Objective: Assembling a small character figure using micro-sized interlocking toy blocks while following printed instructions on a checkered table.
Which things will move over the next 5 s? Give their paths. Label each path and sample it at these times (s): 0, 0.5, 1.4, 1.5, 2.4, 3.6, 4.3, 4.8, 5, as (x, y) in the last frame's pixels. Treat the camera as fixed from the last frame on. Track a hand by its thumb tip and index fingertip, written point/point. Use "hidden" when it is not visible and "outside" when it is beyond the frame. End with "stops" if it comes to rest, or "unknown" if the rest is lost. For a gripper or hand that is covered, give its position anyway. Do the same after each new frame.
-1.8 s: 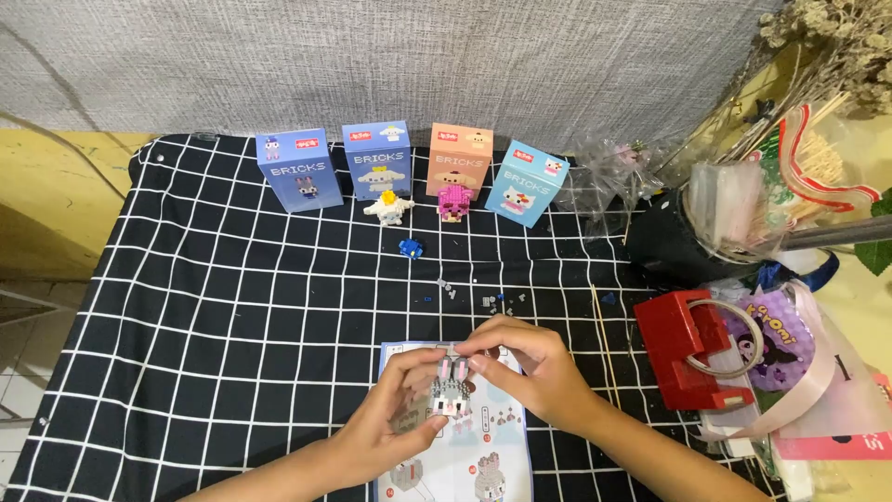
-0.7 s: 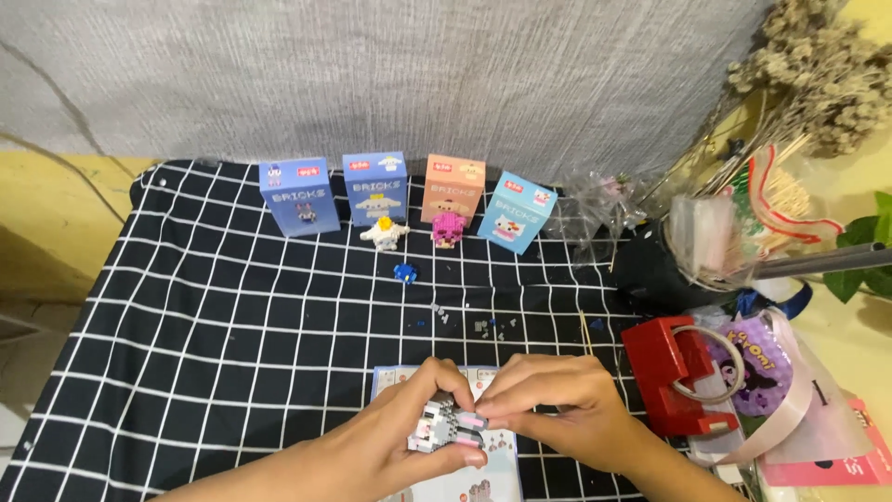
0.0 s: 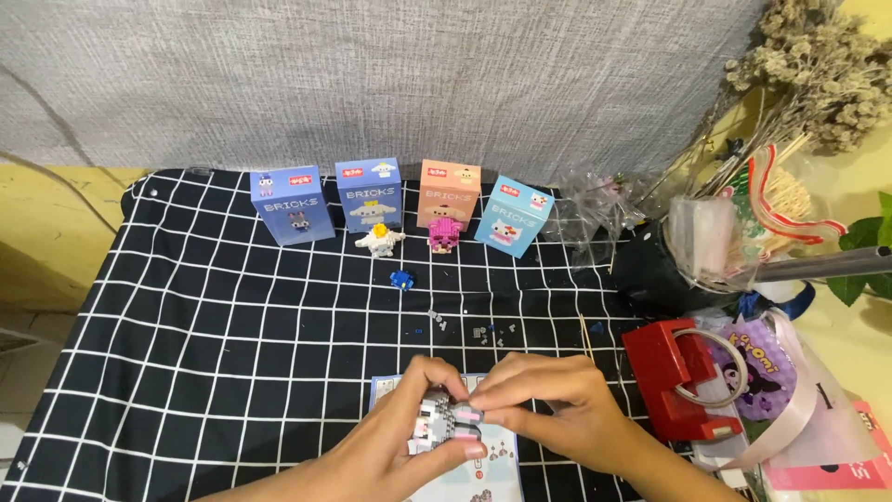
gray brick bunny head: (443, 423) (451, 434) (460, 410) (463, 406) (452, 436) (449, 395) (443, 391) (452, 396) (462, 400)
left hand: (478, 444)/(463, 399) (455, 444)/(469, 411) (465, 433)/(467, 364) (468, 437)/(473, 375) (465, 455)/(452, 406) (446, 400)/(461, 409) (437, 389)/(467, 403) (445, 406)/(470, 421) (465, 434)/(457, 333)
right hand: (487, 422)/(474, 404) (491, 443)/(477, 416) (498, 411)/(483, 391) (499, 405)/(486, 376) (486, 447)/(487, 418) (480, 417)/(481, 420) (479, 414)/(467, 388) (477, 419)/(484, 391) (491, 416)/(493, 389)

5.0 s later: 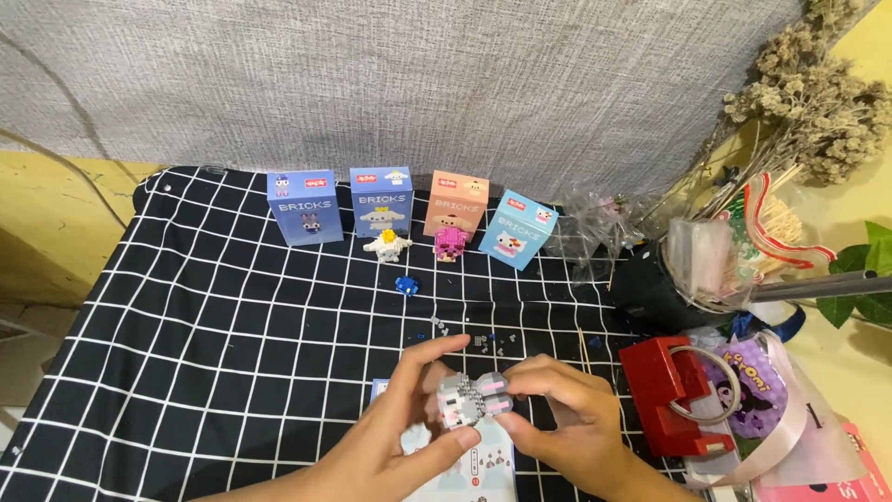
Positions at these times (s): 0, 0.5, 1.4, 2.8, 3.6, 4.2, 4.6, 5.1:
gray brick bunny head: (470, 400) (469, 401) (472, 413) (480, 372) (531, 297) (538, 359) (523, 385) (515, 398)
printed instruction sheet: (446, 473) (446, 473) (446, 473) (446, 473) (442, 467) (456, 436) stops
left hand: (473, 433)/(468, 335) (475, 444)/(474, 366) (480, 443)/(477, 378) (465, 402)/(458, 368) outside/(461, 444) (431, 474)/(448, 389) (384, 470)/(394, 378) (392, 501)/(408, 398)
right hand: (497, 418)/(500, 391) (497, 417)/(512, 390) (493, 431)/(510, 406) (500, 401)/(493, 356) (540, 322)/(547, 274) (553, 376)/(547, 329) (532, 401)/(523, 360) (524, 402)/(507, 382)

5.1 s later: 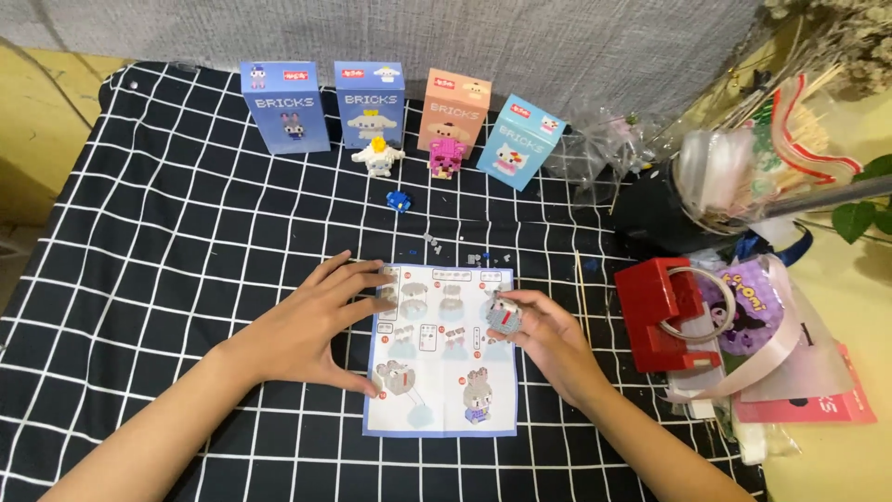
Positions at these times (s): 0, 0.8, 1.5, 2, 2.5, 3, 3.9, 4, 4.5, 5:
gray brick bunny head: (505, 315) (465, 302) (461, 313) (459, 314) (454, 318) (447, 333) (442, 341) (442, 337) (449, 338) (453, 337)
left hand: (379, 402)/(396, 309) (452, 317)/(462, 281) (449, 327)/(456, 303) (439, 303)/(461, 290) (462, 350)/(460, 297) (464, 353)/(464, 309) (461, 354)/(461, 318) (462, 354)/(459, 313) (459, 363)/(462, 314) (442, 350)/(459, 315)
right hand: (514, 319)/(497, 300) (466, 329)/(486, 265) (474, 327)/(469, 288) (483, 324)/(483, 300) (476, 331)/(482, 314) (468, 352)/(476, 332) (464, 357)/(471, 341) (468, 356)/(473, 338) (472, 337)/(464, 320) (475, 333)/(468, 327)

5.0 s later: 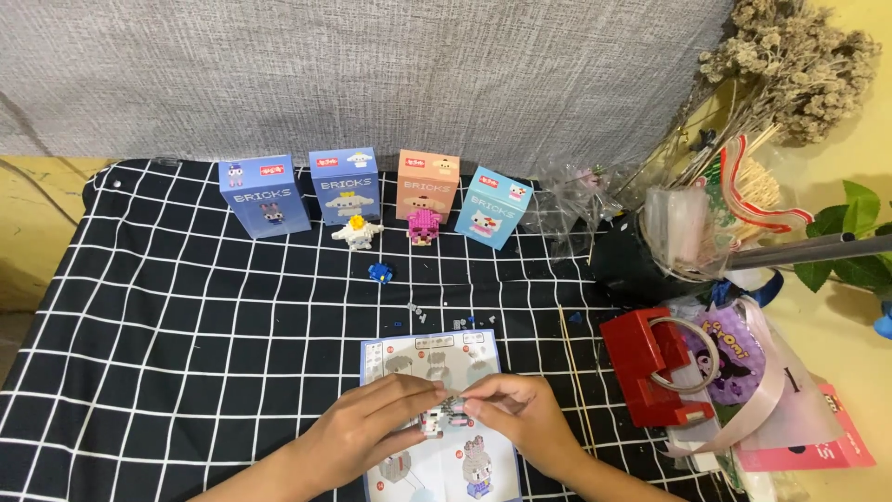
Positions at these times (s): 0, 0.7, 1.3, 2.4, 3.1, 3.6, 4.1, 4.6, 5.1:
left hand: (431, 435)/(445, 398) (439, 438)/(446, 387) (447, 418)/(437, 397) (444, 429)/(451, 375) (449, 446)/(455, 380) (447, 447)/(455, 389) (450, 463)/(461, 396) (448, 466)/(460, 393) (448, 465)/(455, 390)
right hand: (465, 408)/(458, 401) (463, 401)/(458, 401) (469, 398)/(459, 403) (473, 410)/(462, 384) (474, 413)/(469, 391) (478, 428)/(472, 398) (483, 423)/(479, 401) (483, 425)/(479, 406) (479, 419)/(474, 401)

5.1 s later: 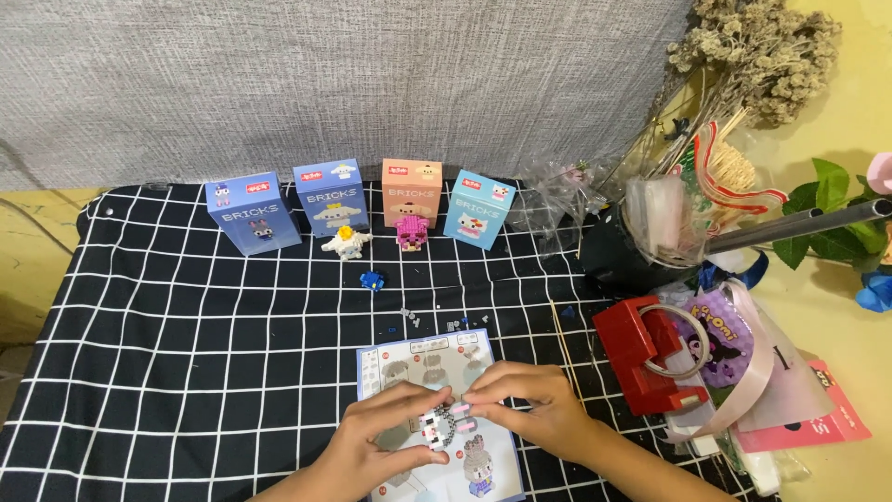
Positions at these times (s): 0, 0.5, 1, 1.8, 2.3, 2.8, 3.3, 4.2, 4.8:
gray brick bunny head: (443, 425) (430, 408) (438, 394) (441, 404) (440, 403) (442, 402) (439, 405) (440, 401) (441, 411)
blue brick figure body: (372, 280) (372, 280) (372, 280) (372, 280) (372, 280) (372, 280) (372, 280) (366, 291) (404, 365)
left hand: (445, 464)/(447, 390) (447, 448)/(429, 393) (438, 425)/(435, 384) (435, 426)/(435, 402) (437, 424)/(436, 392) (438, 424)/(435, 404) (437, 425)/(433, 401) (363, 294)/(366, 278) (403, 377)/(414, 366)
right hand: (472, 417)/(466, 399) (454, 432)/(451, 374) (452, 421)/(441, 375) (452, 437)/(442, 394) (448, 424)/(439, 371) (447, 421)/(441, 360) (448, 425)/(435, 385) (439, 424)/(428, 386) (439, 439)/(429, 397)

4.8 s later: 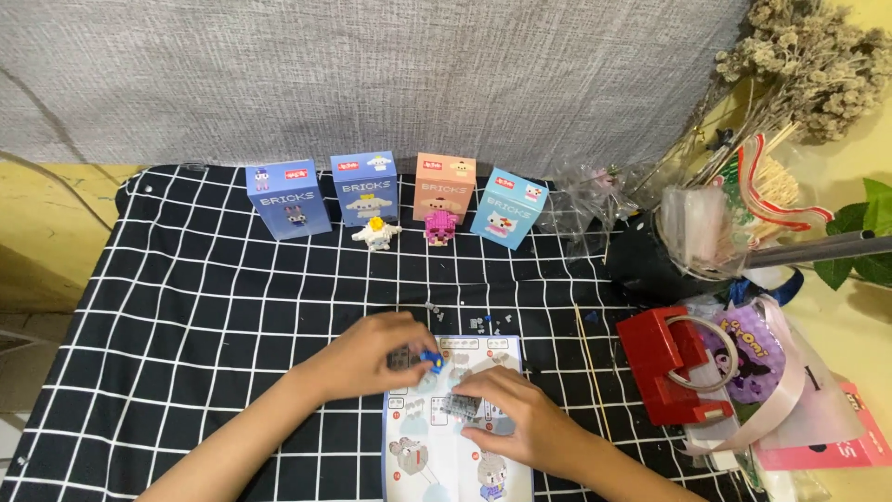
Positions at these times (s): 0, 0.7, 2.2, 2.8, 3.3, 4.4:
gray brick bunny head: (464, 407) (464, 408) (464, 408) (464, 408) (469, 402) (469, 353)
left hand: (429, 371)/(440, 360) (422, 387)/(433, 365) (344, 341)/(364, 358) (371, 344)/(395, 340) (425, 416)/(431, 356) (306, 245)/(237, 177)
right hand: (462, 434)/(454, 392) (524, 372)/(512, 358) (460, 368)/(453, 364) (481, 368)/(464, 358) (460, 423)/(460, 397) (478, 351)/(458, 322)

